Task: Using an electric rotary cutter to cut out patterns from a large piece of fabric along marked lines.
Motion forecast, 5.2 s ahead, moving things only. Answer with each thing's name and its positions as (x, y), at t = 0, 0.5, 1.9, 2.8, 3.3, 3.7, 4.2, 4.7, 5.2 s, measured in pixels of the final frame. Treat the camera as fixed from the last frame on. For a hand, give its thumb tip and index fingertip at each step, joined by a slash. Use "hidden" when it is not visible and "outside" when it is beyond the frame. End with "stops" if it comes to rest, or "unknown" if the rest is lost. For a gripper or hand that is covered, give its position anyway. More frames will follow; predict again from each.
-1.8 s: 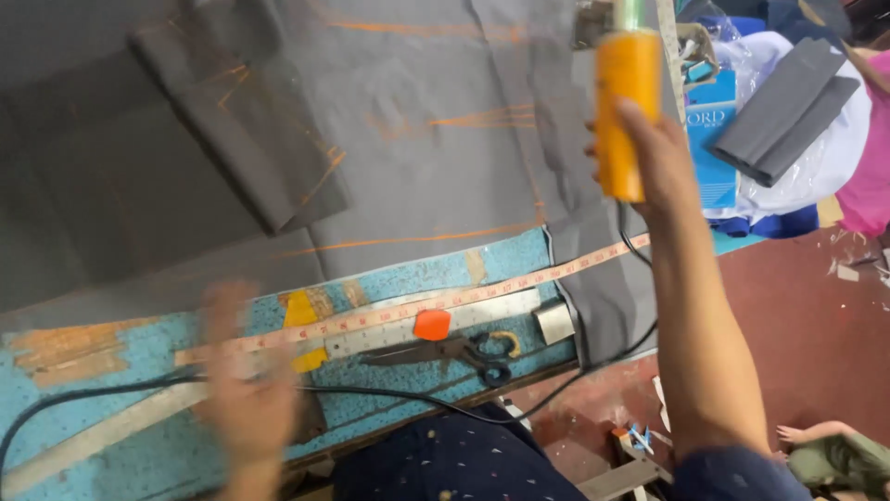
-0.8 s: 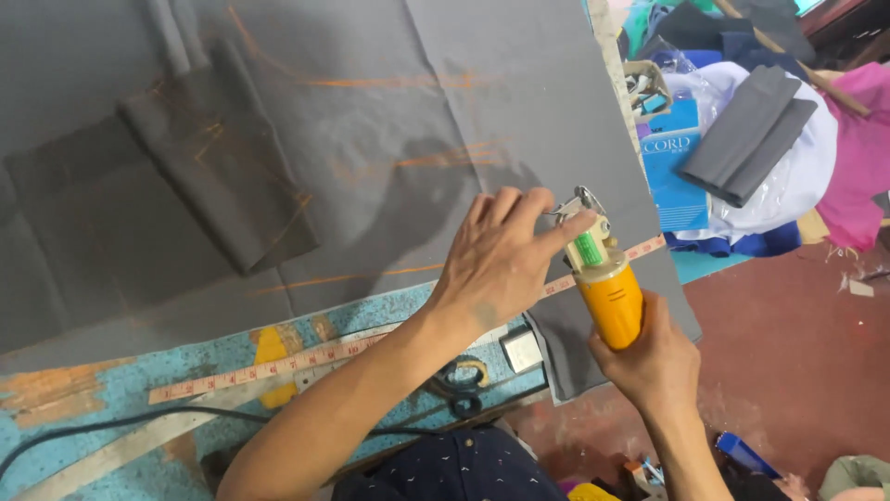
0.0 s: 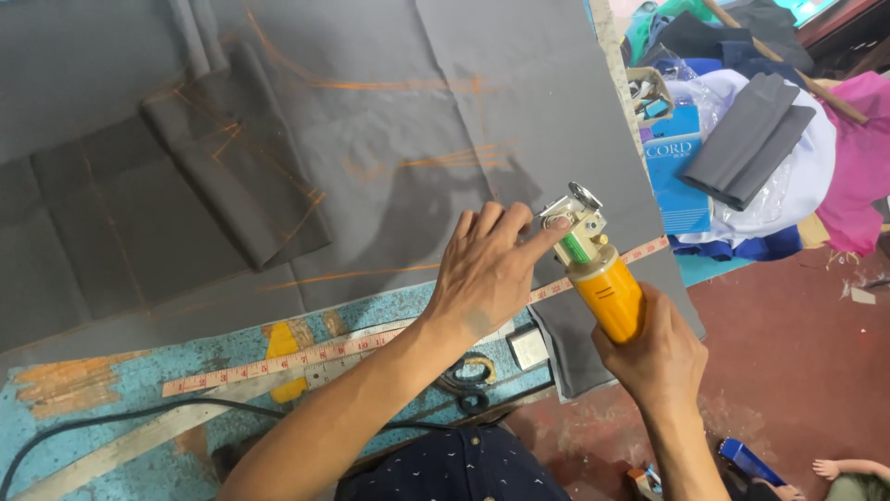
yellow electric rotary cutter: (601, 278) (597, 279) (559, 350) (561, 315) (558, 303) (556, 289) (551, 268) (545, 246) (533, 215)
left hand: (517, 250)/(563, 225) (506, 251)/(553, 230) (490, 253)/(486, 255) (490, 253)/(485, 251) (489, 215)/(497, 184) (485, 215)/(493, 180) (484, 212)/(494, 173) (476, 190)/(481, 153) (477, 193)/(482, 157)
right hand: (603, 331)/(638, 290) (608, 329)/(639, 288) (552, 392)/(555, 380) (546, 354)/(558, 343) (545, 340)/(555, 331) (541, 325)/(554, 318) (524, 309)/(546, 307) (531, 284)/(542, 278) (503, 247)/(523, 252)

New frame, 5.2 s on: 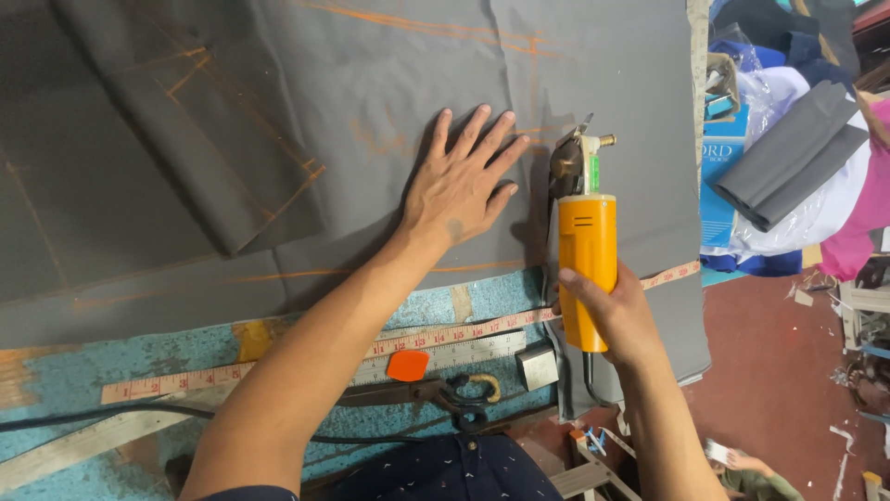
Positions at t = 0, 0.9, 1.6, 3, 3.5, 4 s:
yellow electric rotary cutter: (587, 235) (605, 208) (608, 203) (593, 126) (593, 101) (593, 73)
right hand: (548, 273)/(561, 272) (579, 253)/(594, 250) (584, 256)/(596, 240) (563, 168)/(578, 172) (559, 142)/(574, 149) (560, 115)/(573, 124)

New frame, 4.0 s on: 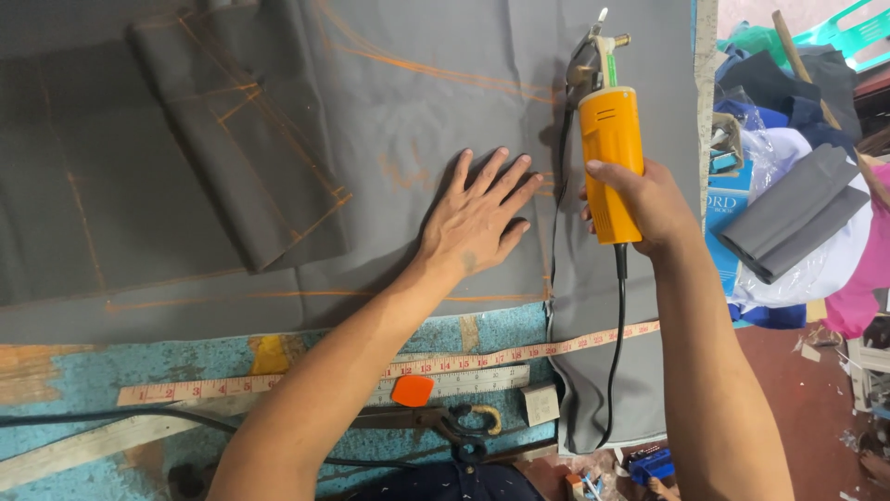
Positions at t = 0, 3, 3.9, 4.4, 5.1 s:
yellow electric rotary cutter: (609, 129) hidden (686, 321) (659, 271) (682, 279)
gray fabric offcut: (654, 160) (718, 145) (663, 127) stops
left hand: (527, 225)/(541, 178) (752, 33)/(753, 35) unknown

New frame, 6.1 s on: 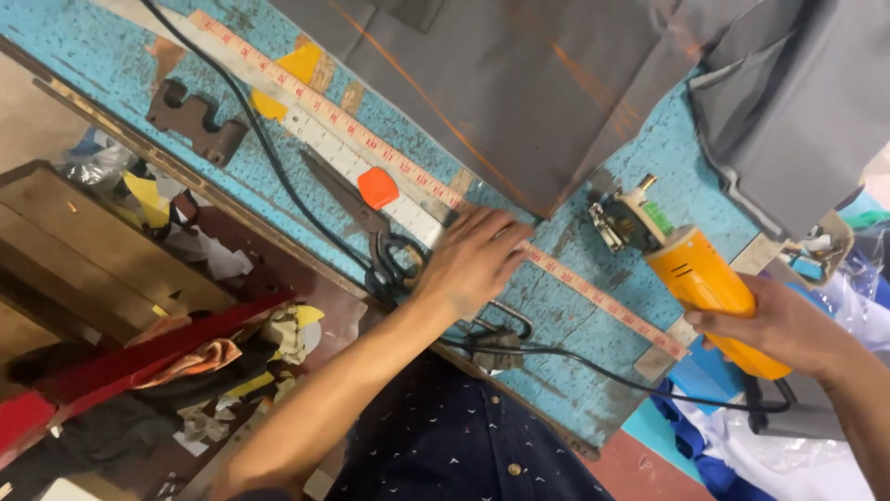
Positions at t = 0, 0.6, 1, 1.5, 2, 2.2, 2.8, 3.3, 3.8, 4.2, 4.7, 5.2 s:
yellow electric rotary cutter: (691, 273) (685, 273) (656, 263) (646, 267) (639, 269) (637, 268) (634, 266) (626, 260) (615, 250) (604, 240) (586, 225) (585, 222)
left hand: (526, 256)/(530, 235) (548, 206)/(547, 210) (550, 208)/(550, 199) (529, 210)/(533, 194) (511, 190)/(513, 186) (507, 190)/(512, 184) (505, 191)/(510, 186) (492, 179)/(495, 173) (471, 162)/(481, 157) (466, 156)/(470, 150) (440, 136)/(447, 131) (420, 115)/(420, 112)
right hand: (687, 317)/(694, 318) (685, 314)/(703, 311) (661, 308)/(671, 297) (653, 314)/(663, 289) (645, 317)/(664, 299) (643, 316)/(661, 299) (636, 312)/(654, 294) (628, 306)/(640, 284) (618, 297)/(632, 275) (605, 287)/(619, 268) (585, 270)/(599, 253) (580, 265)/(598, 249)

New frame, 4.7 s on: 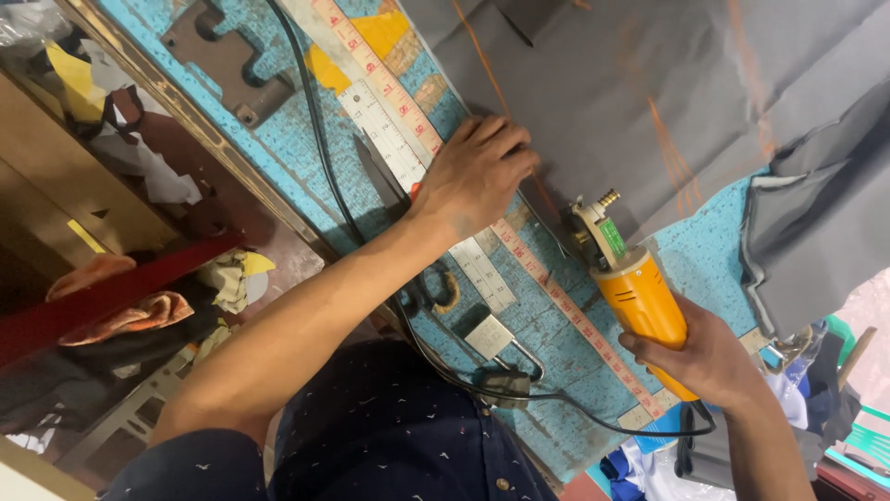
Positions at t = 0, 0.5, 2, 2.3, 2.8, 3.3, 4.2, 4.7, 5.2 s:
yellow electric rotary cutter: (636, 295) (634, 292) (615, 263) (626, 278) (621, 270) (615, 262) (604, 236) (595, 212) (584, 184)
left hand: (522, 166)/(530, 163) (511, 140)/(511, 136) (487, 100)/(490, 94) (487, 104)/(487, 96) (488, 102)/(488, 94) (488, 100)/(490, 92) (476, 73)/(477, 63) (458, 41)/(457, 24) (440, 27)/(441, 8)
right hand: (627, 342)/(637, 324) (624, 336)/(637, 319) (604, 310)/(622, 299) (613, 323)/(627, 312) (608, 316)/(623, 305) (602, 309)/(616, 296) (591, 283)/(602, 261) (581, 261)/(593, 249) (566, 232)/(577, 220)

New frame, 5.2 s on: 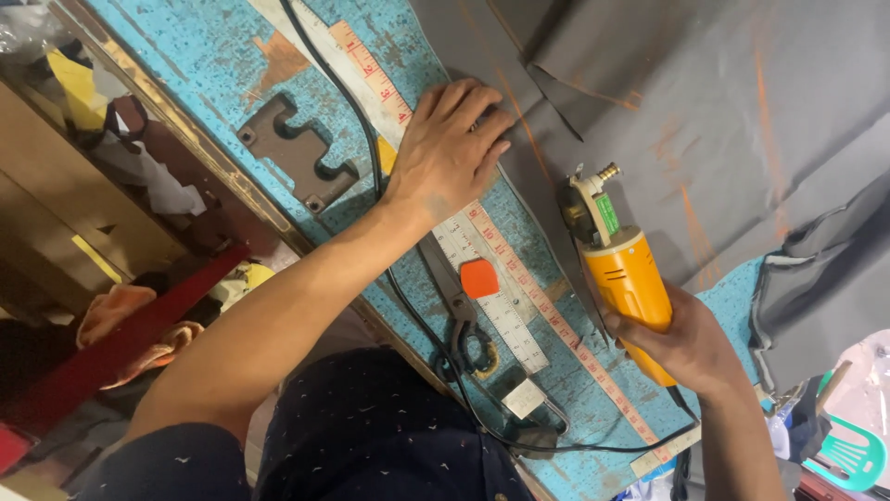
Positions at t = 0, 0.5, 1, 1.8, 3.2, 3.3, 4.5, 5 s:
yellow electric rotary cutter: (624, 274) (617, 248) (608, 222) (593, 175) (558, 88) (555, 81) outside outside
left hand: (507, 137)/(508, 119) (499, 122)/(498, 110) (479, 85)/(475, 71) (438, 6)/outside outside outside outside outside
right hand: (609, 322)/(615, 304) (599, 297)/(605, 280) (590, 267)/(600, 259) (575, 224)/(585, 215) (538, 142)/(552, 141) (536, 135)/(548, 133) (493, 49)/(515, 54) (478, 20)/(500, 27)

